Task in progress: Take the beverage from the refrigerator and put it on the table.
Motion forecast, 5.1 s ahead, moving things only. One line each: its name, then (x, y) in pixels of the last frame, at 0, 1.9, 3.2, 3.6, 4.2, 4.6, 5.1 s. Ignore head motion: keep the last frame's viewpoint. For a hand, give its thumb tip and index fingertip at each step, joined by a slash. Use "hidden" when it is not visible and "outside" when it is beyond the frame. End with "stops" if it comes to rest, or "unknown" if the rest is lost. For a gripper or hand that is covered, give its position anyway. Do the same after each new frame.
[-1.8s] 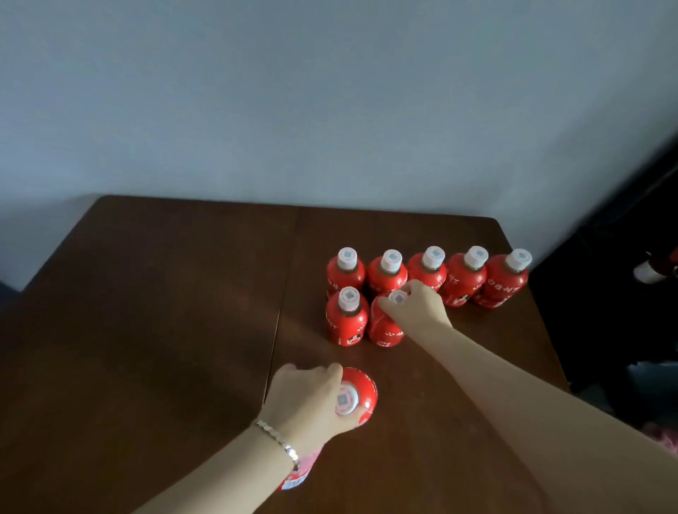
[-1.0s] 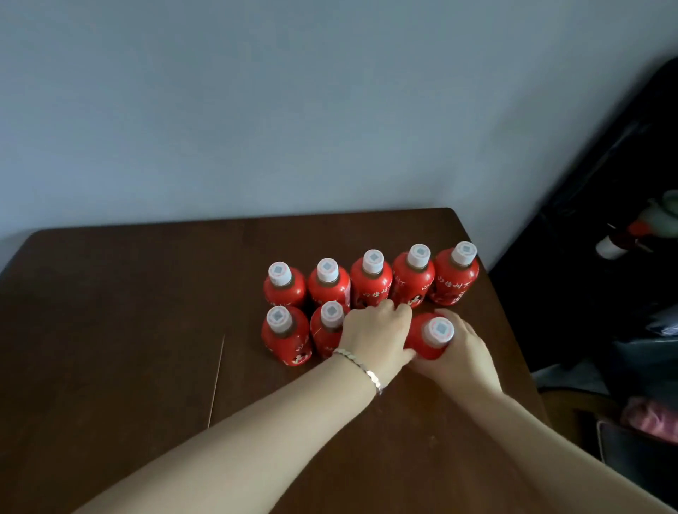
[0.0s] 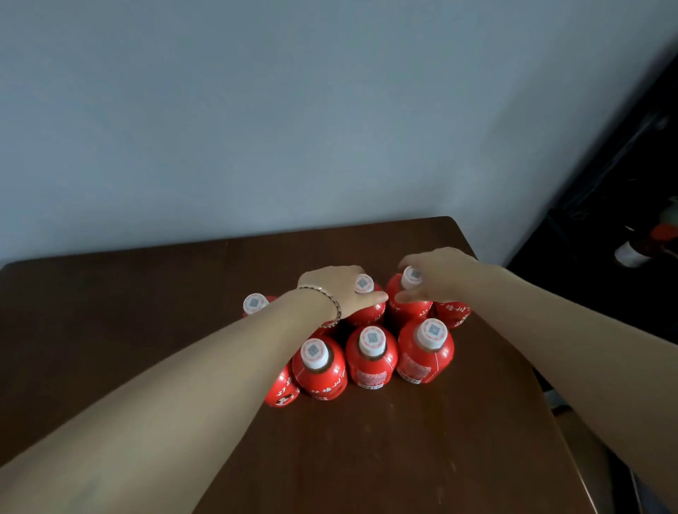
left hand: (388, 291)/(365, 291) (336, 424)/(335, 375) unknown
right hand: (392, 294)/(396, 257) (444, 392)/(438, 399) unknown

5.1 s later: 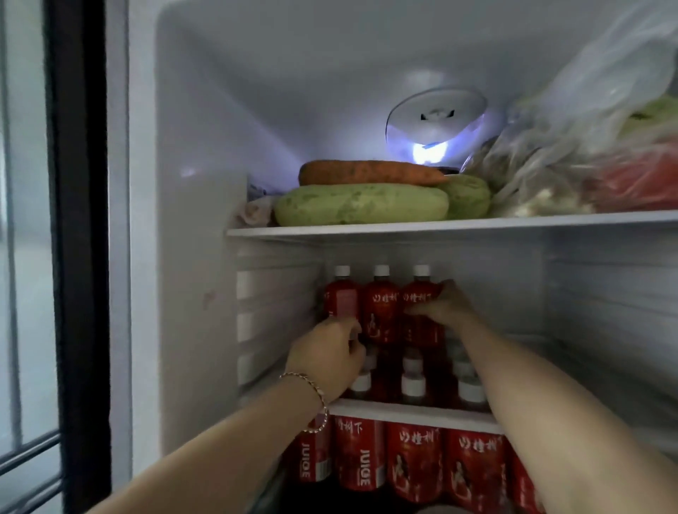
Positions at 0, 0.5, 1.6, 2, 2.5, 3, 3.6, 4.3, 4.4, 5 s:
red juice bottle with white cap: (422, 309) (384, 342) (310, 352) (296, 410) (207, 466) (231, 425) (234, 432) outside outside hidden
red juice bottle with white cap: (381, 307) (381, 307) (384, 318) (352, 324) (298, 349) (300, 341) (301, 343) (186, 442) outside hidden
red juice bottle with white cap: (341, 298) (341, 298) (341, 298) (341, 298) (341, 298) (341, 298) (335, 330) (298, 421) outside hidden
left hand: (357, 335)/(362, 324) (404, 298)/(382, 295) (341, 270)/(297, 294) (383, 309)/(327, 271) (318, 303)/(288, 324) (312, 286)/(272, 291) (313, 289)/(273, 298) (244, 373)/(182, 356) (186, 452)/(131, 421) unknown
right hand: (393, 317)/(426, 298) (371, 366)/(378, 298) (362, 324)/(377, 282) (321, 367)/(332, 260) (274, 402)/(286, 270) (327, 285)/(338, 253) (316, 311)/(321, 285) (294, 380)/(310, 348) (211, 456)/(265, 394) unknown

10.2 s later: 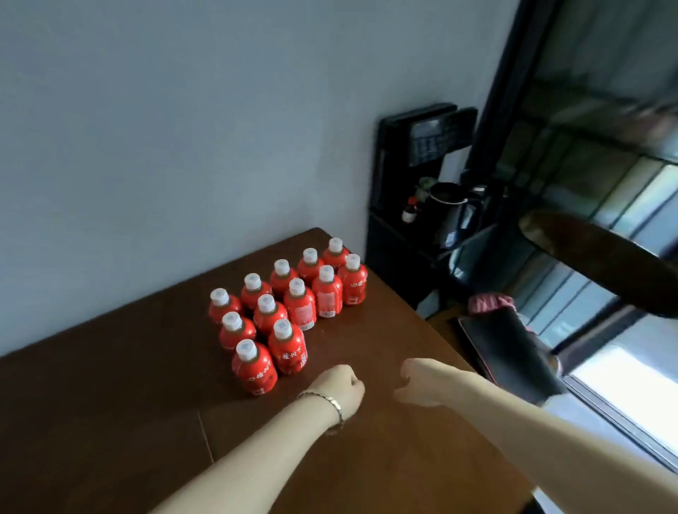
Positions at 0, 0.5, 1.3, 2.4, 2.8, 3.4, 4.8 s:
left hand: (357, 377)/(356, 389) outside unknown
right hand: (391, 388)/(400, 375) outside unknown

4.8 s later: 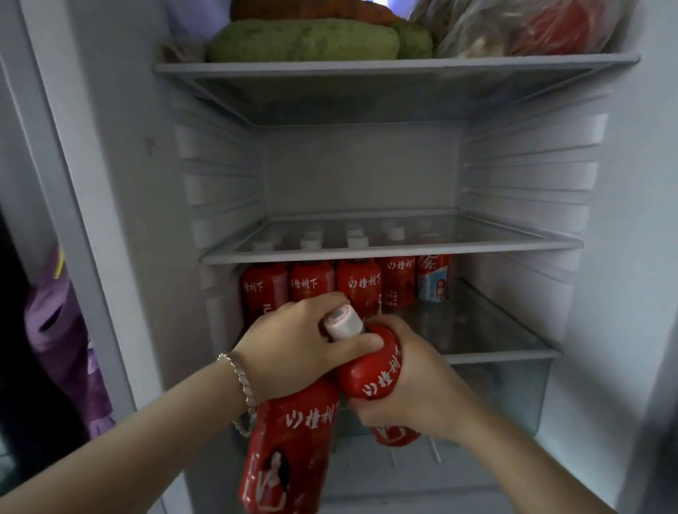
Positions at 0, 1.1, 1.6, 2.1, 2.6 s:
red juice bottle with white cap: (290, 445) (216, 465) (185, 486) hidden hidden
red juice bottle with white cap: (373, 371) (331, 389) (318, 403) outside hidden
red juice bottle with white cap: (359, 284) (390, 324) (385, 336) outside hidden
left hand: (388, 342)/(355, 330) (337, 344)/(302, 343) (326, 363)/(294, 354) outside unknown
right hand: (343, 413)/(351, 323) (368, 287)/(398, 282) (372, 290)/(392, 294) outside unknown

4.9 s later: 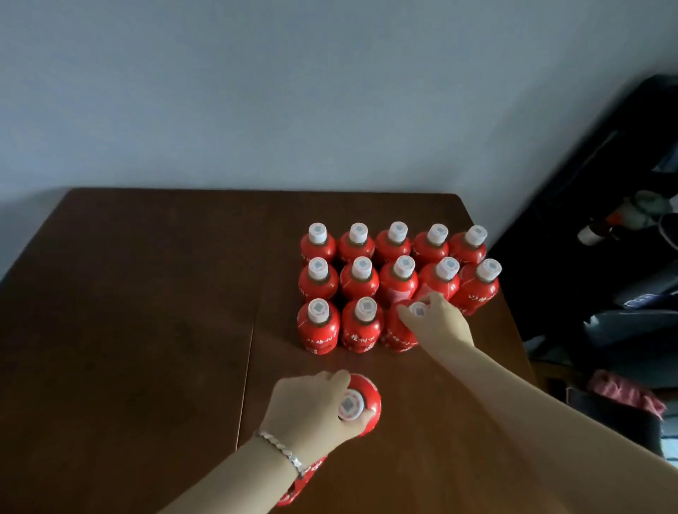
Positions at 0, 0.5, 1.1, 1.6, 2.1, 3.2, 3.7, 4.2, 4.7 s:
red juice bottle with white cap: (301, 480) (365, 444) (471, 322) (453, 320) (474, 317) hidden hidden hidden hidden
red juice bottle with white cap: (359, 404) (425, 373) (505, 321) (496, 318) (515, 329) hidden hidden hidden hidden
red juice bottle with white cap: (403, 325) (409, 313) (409, 313) (409, 313) (409, 313) hidden hidden hidden hidden
left hand: (378, 401)/(355, 372) (438, 386)/(401, 372) (478, 325)/(468, 299) (443, 364)/(451, 319) (484, 352)/(480, 337) unknown
right hand: (401, 303)/(416, 309) (431, 378)/(418, 346) (467, 340)/(498, 307) (463, 341)/(492, 302) (489, 390)/(486, 371) unknown

